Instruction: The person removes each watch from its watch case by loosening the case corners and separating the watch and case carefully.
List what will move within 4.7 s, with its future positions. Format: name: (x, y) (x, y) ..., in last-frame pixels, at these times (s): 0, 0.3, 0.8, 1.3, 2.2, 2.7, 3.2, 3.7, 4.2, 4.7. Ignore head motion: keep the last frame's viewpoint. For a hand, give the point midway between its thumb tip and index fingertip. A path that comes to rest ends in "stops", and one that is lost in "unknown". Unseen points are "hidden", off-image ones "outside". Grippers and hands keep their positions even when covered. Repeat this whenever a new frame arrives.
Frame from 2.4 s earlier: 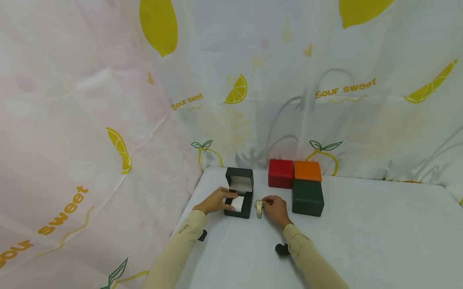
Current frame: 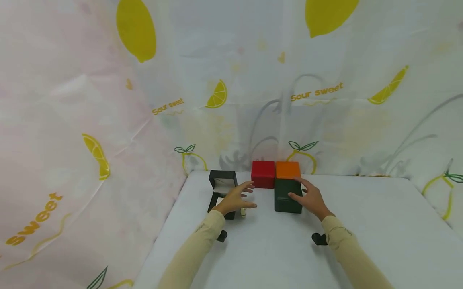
green watch box: (288, 196) (288, 195) (288, 196) (281, 198) (271, 203) stops
right hand: (288, 186) (288, 188) (287, 193) (280, 195) (268, 200) (271, 202) (272, 201) stops

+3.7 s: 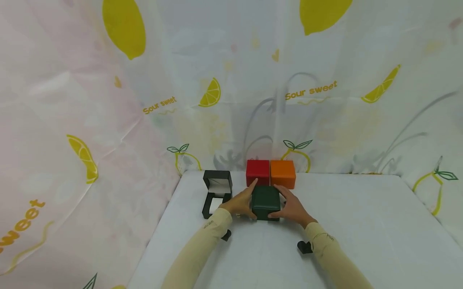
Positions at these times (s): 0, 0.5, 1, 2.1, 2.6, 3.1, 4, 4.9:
right hand: (267, 200) (267, 200) (268, 198) (268, 191) (269, 188) (269, 184) (271, 178) (274, 174)

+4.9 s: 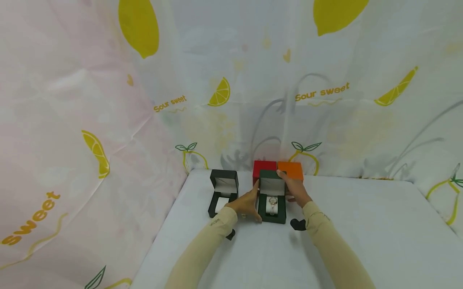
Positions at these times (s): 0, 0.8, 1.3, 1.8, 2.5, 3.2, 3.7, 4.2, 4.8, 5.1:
left hand: (258, 200) (258, 200) (257, 200) (257, 199) (256, 200) (264, 204) (266, 205) stops
right hand: (281, 175) (281, 174) (278, 186) (280, 198) stops

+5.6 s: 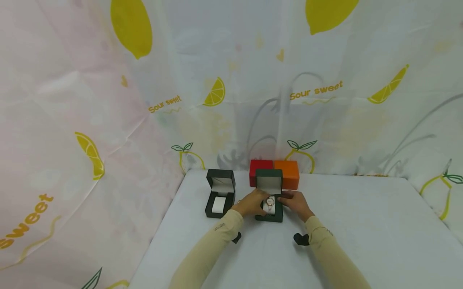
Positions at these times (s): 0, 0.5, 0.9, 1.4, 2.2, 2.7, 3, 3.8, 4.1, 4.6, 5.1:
right hand: (277, 197) (277, 197) (277, 197) (277, 197) (278, 197) (279, 197) (279, 195) (270, 202) (268, 204) stops

